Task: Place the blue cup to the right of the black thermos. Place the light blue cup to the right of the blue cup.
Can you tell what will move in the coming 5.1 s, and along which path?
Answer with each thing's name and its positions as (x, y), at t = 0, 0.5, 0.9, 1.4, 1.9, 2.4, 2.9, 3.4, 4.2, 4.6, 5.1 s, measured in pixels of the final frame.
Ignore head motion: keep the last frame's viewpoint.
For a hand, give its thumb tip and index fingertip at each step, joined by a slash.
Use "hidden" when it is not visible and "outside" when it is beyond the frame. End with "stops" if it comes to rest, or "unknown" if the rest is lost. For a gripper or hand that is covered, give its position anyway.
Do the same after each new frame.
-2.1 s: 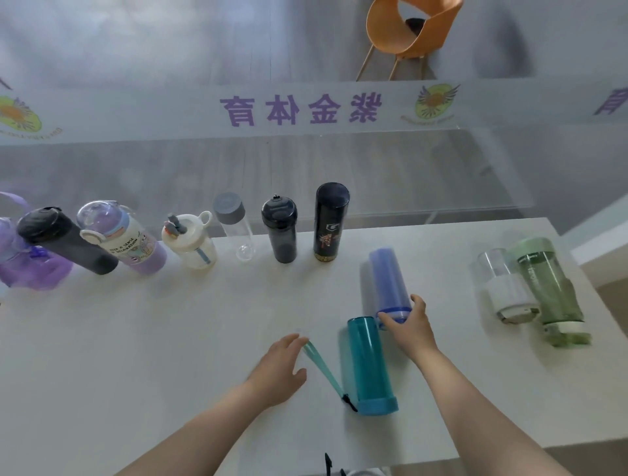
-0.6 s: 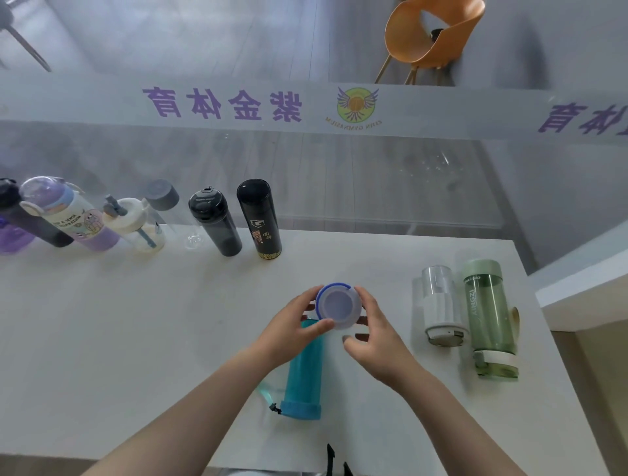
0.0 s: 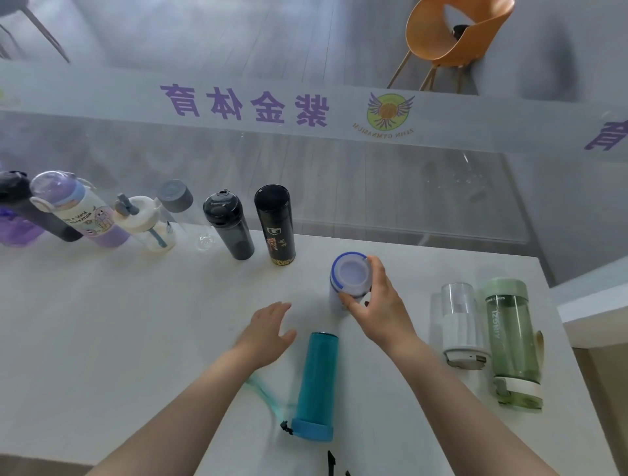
pale blue cup with blue-rimmed lid: (350, 278) (328, 239) (324, 230) stops
teal bottle with strap: (318, 386) (318, 386) (318, 386) (318, 386) (318, 386) (317, 385) (324, 378) (364, 323) (381, 252) (377, 242) (375, 244)
left hand: (294, 328)/(288, 301) (280, 353)/(278, 313) (281, 353)/(278, 313) (280, 348)/(276, 314) (309, 364)/(305, 343) (321, 382)/(312, 350) (298, 349)/(314, 352) (289, 370)/(278, 327) (292, 381)/(279, 326) (292, 381)/(278, 326) (285, 378)/(277, 330)
right hand: (340, 291)/(365, 255) (318, 244)/(341, 213) (314, 235)/(337, 204) (322, 259)/(356, 220) (342, 375)/(323, 342) (338, 393)/(318, 357) (337, 389)/(335, 341) (352, 347)/(365, 315) (370, 270)/(380, 255) (367, 260)/(377, 243) (372, 292)/(391, 267)

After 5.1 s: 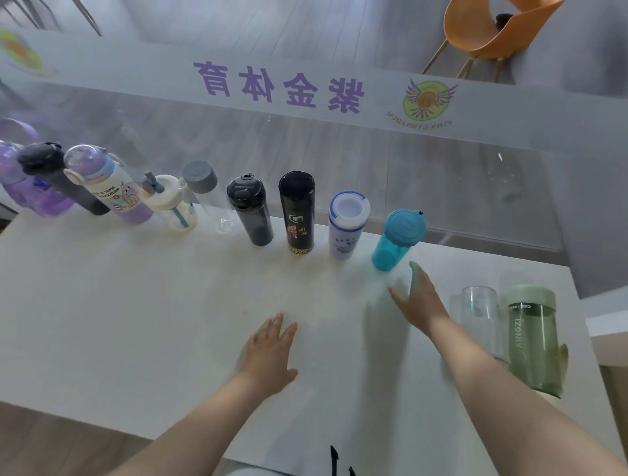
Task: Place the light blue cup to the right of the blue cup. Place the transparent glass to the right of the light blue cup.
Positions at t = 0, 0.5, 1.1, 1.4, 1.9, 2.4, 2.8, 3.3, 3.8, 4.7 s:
transparent glass with white sleeve and lid: (482, 320) (482, 320) (482, 320) (482, 320) (472, 333) (470, 351) (487, 356) (469, 320) (465, 307) (448, 243)
left hand: (296, 365)/(291, 318) (305, 383)/(312, 343) (374, 377)/(376, 346) (455, 376)/(444, 344) (475, 376)/(460, 339) (475, 384)/(464, 352) (489, 368)/(482, 349) (468, 323)/(459, 317) (409, 360)/(385, 318) (406, 378)/(386, 318)
right hand: (390, 288)/(412, 264) (436, 372)/(446, 341) (491, 381)/(501, 346) (501, 373)/(509, 339) (502, 380)/(498, 344) (501, 388)/(496, 356) (521, 360)/(522, 345) (469, 345)/(494, 295) (458, 329)/(487, 282) (441, 259)/(464, 221)

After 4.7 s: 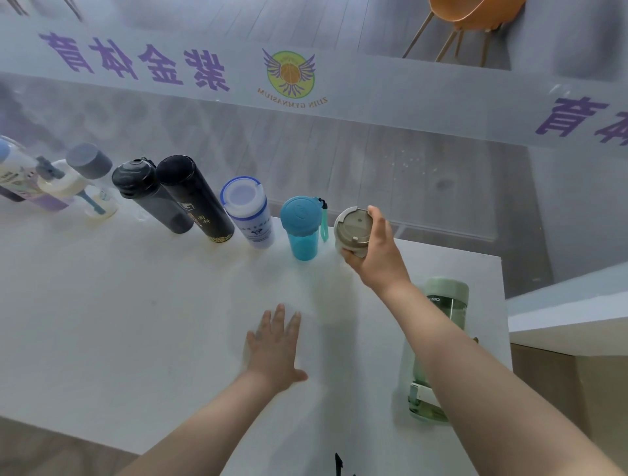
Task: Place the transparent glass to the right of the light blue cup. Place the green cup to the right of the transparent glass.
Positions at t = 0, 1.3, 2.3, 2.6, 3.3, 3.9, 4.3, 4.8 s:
green translucent bottle: (439, 347) (439, 347) (451, 361) (447, 362) (430, 348) (427, 341) (423, 324) (431, 259)
left hand: (307, 372)/(295, 310) (378, 368)/(375, 340) (419, 409)/(428, 384) (413, 407)/(439, 384) (428, 375)/(424, 318) (402, 364)/(409, 325) (326, 368)/(321, 316) (322, 376)/(315, 315)
right hand: (342, 250)/(369, 209) (449, 387)/(471, 357) (425, 419)/(470, 382) (451, 408)/(492, 372) (443, 375)/(454, 325) (401, 368)/(448, 329) (395, 346)/(445, 314) (406, 274)/(453, 247)

